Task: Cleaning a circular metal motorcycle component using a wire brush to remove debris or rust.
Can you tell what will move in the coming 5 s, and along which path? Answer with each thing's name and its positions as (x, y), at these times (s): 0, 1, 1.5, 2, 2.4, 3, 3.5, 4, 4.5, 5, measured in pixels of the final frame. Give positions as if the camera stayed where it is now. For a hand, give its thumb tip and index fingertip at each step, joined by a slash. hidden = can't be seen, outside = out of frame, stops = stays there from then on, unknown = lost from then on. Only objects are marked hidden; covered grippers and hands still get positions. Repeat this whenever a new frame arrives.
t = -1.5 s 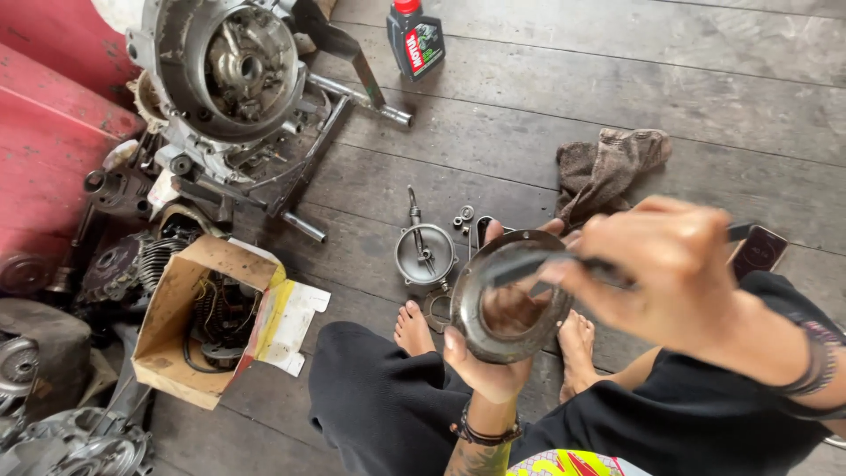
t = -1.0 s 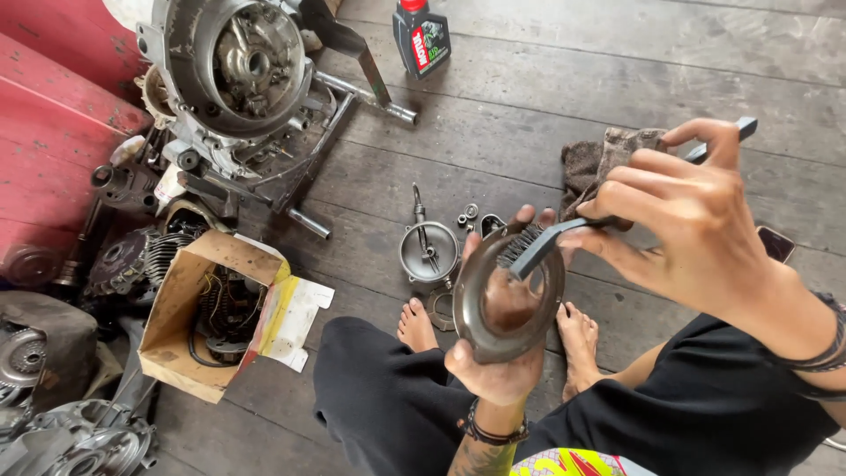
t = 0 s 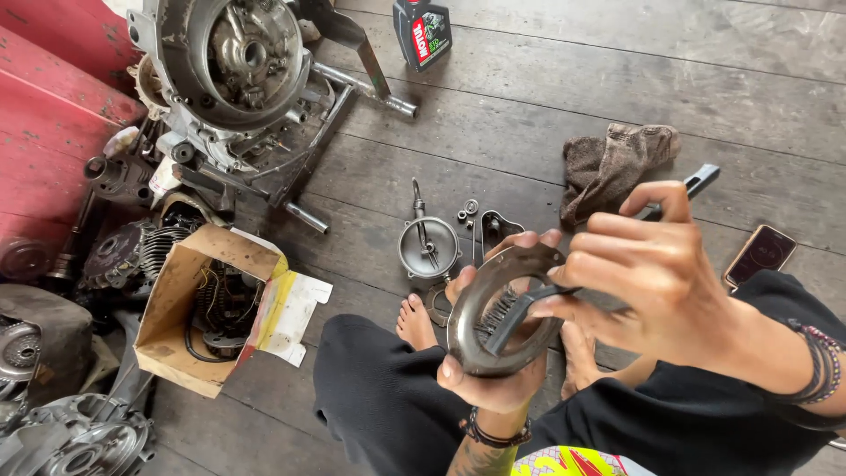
round metal ring plate: (508, 309) (505, 296) (483, 301) (500, 299) (494, 303) (529, 305) (533, 293) (535, 292) (559, 283) (556, 286)
black wire brush: (592, 258) (592, 273) (620, 239) (610, 242) (612, 242) (609, 254) (601, 270) (607, 263) (650, 216) (637, 229)
left hand: (439, 358)/(469, 281) (442, 339)/(479, 245) (422, 356)/(447, 258) (452, 354)/(496, 234) (449, 362)/(481, 243) (486, 356)/(542, 247) (483, 336)/(553, 259) (487, 336)/(551, 252) (494, 307)/(580, 231) (502, 299)/(572, 225)
right hand: (529, 306)/(574, 287) (538, 280)/(579, 281) (572, 253)/(613, 253) (564, 251)/(608, 252) (566, 253)/(606, 250) (555, 288)/(583, 274) (551, 298)/(580, 280) (559, 294)/(587, 279) (600, 254)/(620, 240) (589, 261)/(606, 249)

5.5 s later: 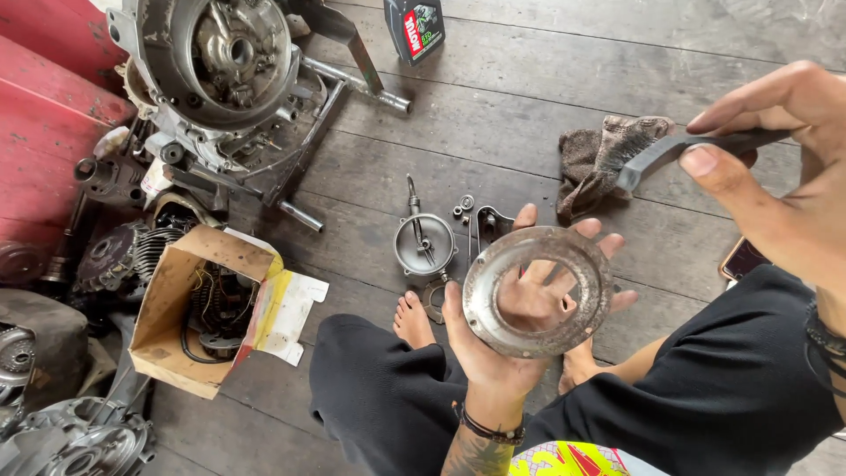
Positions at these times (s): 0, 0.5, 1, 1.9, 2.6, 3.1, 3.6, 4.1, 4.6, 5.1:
round metal ring plate: (538, 291) (543, 289) (526, 268) (536, 277) (548, 289) (550, 289) (552, 292) (552, 294) (551, 292) (548, 285)
black wire brush: (734, 141) (606, 219) (604, 196) (611, 239) (657, 224) (648, 233) (639, 254) (644, 257) (666, 229) (667, 216)
left hand: (449, 285)/(534, 211) (480, 261)/(529, 236) (432, 289)/(503, 204) (455, 268)/(532, 202) (476, 278)/(564, 230) (503, 281)/(567, 224) (514, 287)/(570, 230) (512, 287)/(570, 230) (513, 282)/(566, 232) (490, 278)/(557, 229)
right hand: (681, 149)/(707, 117) (560, 255)/(552, 209) (550, 211)/(555, 230) (546, 294)/(578, 246) (562, 267)/(628, 231) (545, 298)/(608, 259) (545, 314)/(603, 278) (542, 312)/(609, 278) (576, 264)/(634, 236) (566, 247)/(631, 223)

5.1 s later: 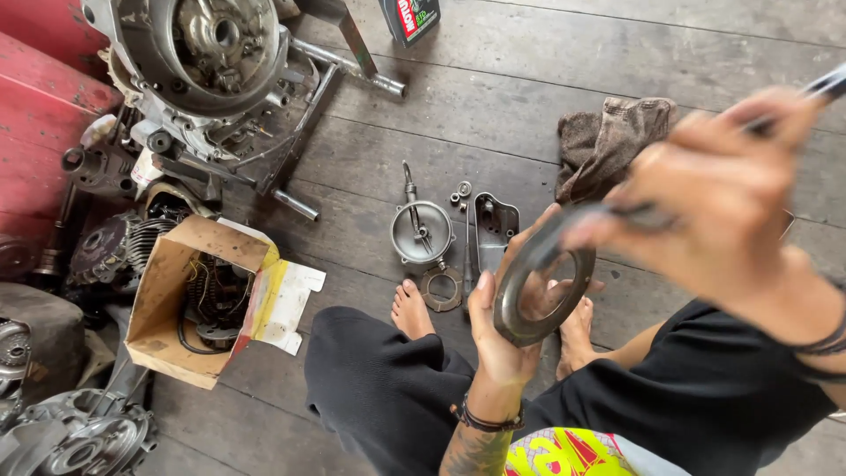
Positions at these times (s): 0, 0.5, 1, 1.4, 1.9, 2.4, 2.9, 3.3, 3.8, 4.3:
round metal ring plate: (545, 276) (544, 281) (544, 284) (519, 291) (529, 294) (529, 290) (516, 292) (527, 289) (532, 293) (535, 290)
black wire brush: (668, 205) (635, 237) (624, 238) (629, 191) (627, 225) (605, 258) (597, 253) (645, 206) (620, 245) (611, 255)
left hand: (485, 270)/(554, 219) (486, 273)/(553, 224) (483, 283)/(543, 228) (447, 326)/(484, 229) (454, 325)/(501, 235) (463, 324)/(513, 225) (446, 320)/(497, 224) (447, 309)/(508, 221) (455, 306)/(516, 225) (461, 304)/(521, 229)
right hand: (563, 238)/(630, 213) (546, 283)/(608, 252) (525, 295)/(594, 261) (550, 228)/(619, 202) (543, 262)/(593, 233) (515, 323)/(579, 290) (512, 320)/(577, 279) (547, 258)/(611, 221) (523, 315)/(591, 276) (512, 323)/(589, 289)

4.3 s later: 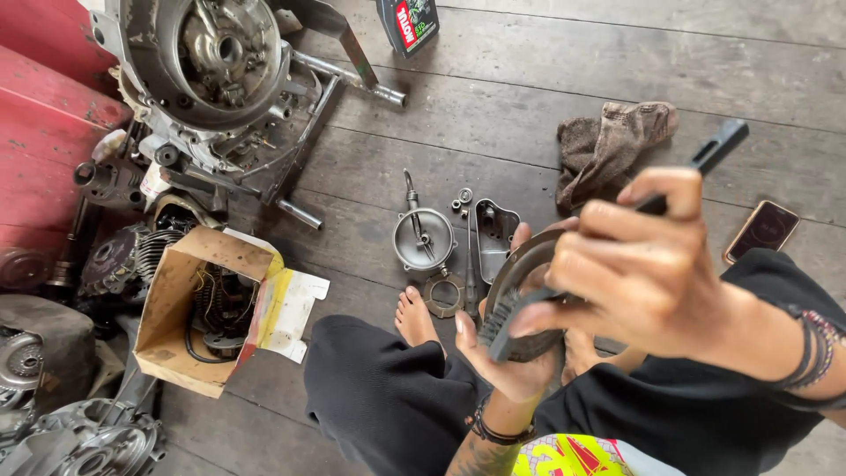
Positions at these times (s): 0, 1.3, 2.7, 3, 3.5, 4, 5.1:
round metal ring plate: (531, 294) (514, 298) (532, 304) (530, 301) (524, 298) (528, 303) (535, 296)
black wire brush: (601, 258) (600, 235) (644, 240) (644, 226) (637, 230) (663, 217) (637, 214)
left hand: (459, 309)/(517, 234) (439, 334)/(487, 232) (460, 304)/(523, 243) (460, 304)/(533, 226) (454, 306)/(527, 225) (449, 295)/(530, 223) (441, 301)/(538, 227)
right hand: (505, 327)/(581, 292) (532, 285)/(576, 243) (542, 294)/(603, 256) (540, 286)/(630, 256) (539, 292)/(609, 250) (582, 260)/(648, 214) (544, 265)/(622, 230)

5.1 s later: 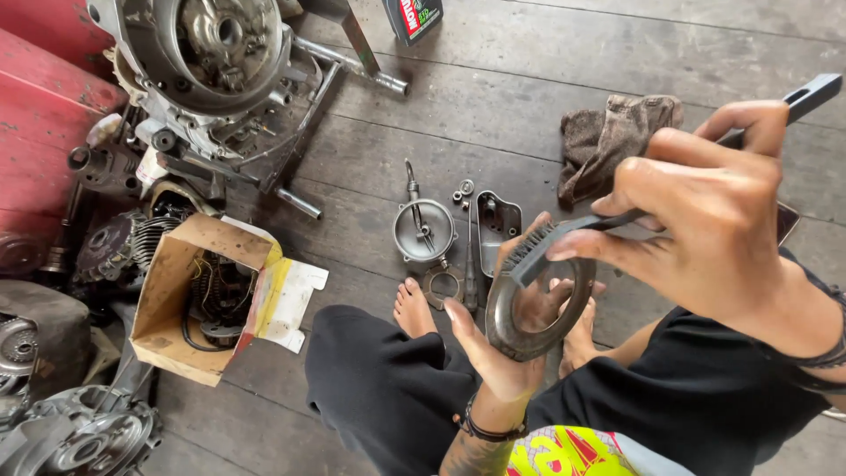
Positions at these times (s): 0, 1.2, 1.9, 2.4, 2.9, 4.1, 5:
round metal ring plate: (539, 291) (487, 290) (494, 286) (520, 301) (525, 293) (530, 288) (534, 291)
black wire brush: (648, 208) (604, 229) (593, 218) (642, 216) (648, 221) (626, 196) (632, 214)
left hand: (444, 294)/(542, 220) (429, 346)/(425, 247) (422, 317)/(474, 213) (447, 334)/(534, 243) (462, 321)/(531, 234) (468, 309)/(534, 231) (487, 332)/(557, 237)
right hand: (552, 259)/(631, 225) (555, 237)/(581, 229) (522, 260)/(540, 246) (566, 270)/(590, 227) (573, 255)/(593, 220) (556, 234)/(582, 208) (566, 264)/(587, 235)

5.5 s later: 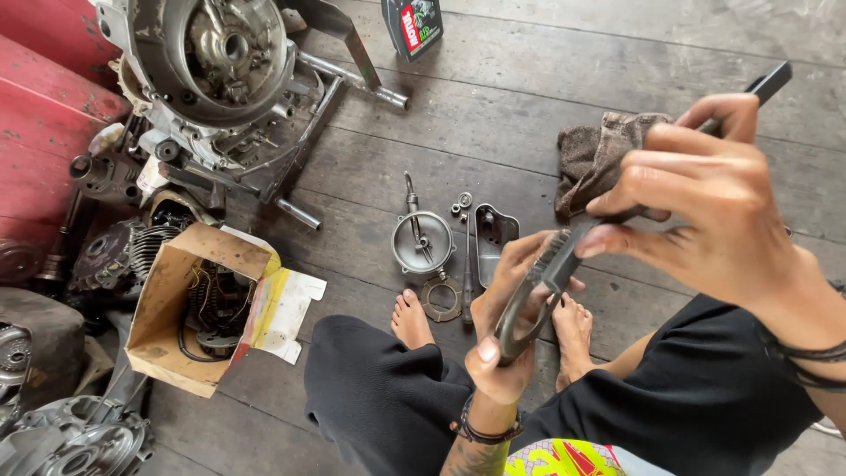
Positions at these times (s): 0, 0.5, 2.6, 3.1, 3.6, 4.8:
round metal ring plate: (533, 301) (535, 302) (473, 285) (501, 264) (556, 233) (534, 256)
black wire brush: (645, 201) (638, 222) (740, 197) (598, 228) (663, 207) (645, 198)
left hand: (492, 338)/(559, 259) (491, 340)/(558, 249) (393, 302)/(440, 206) (426, 277)/(453, 202) (521, 286)/(486, 244) (459, 244)/(538, 196)
right hand: (583, 251)/(602, 214) (572, 264)/(596, 240) (722, 244)/(725, 203) (552, 259)/(548, 234) (611, 220)/(615, 210) (612, 208)/(608, 198)

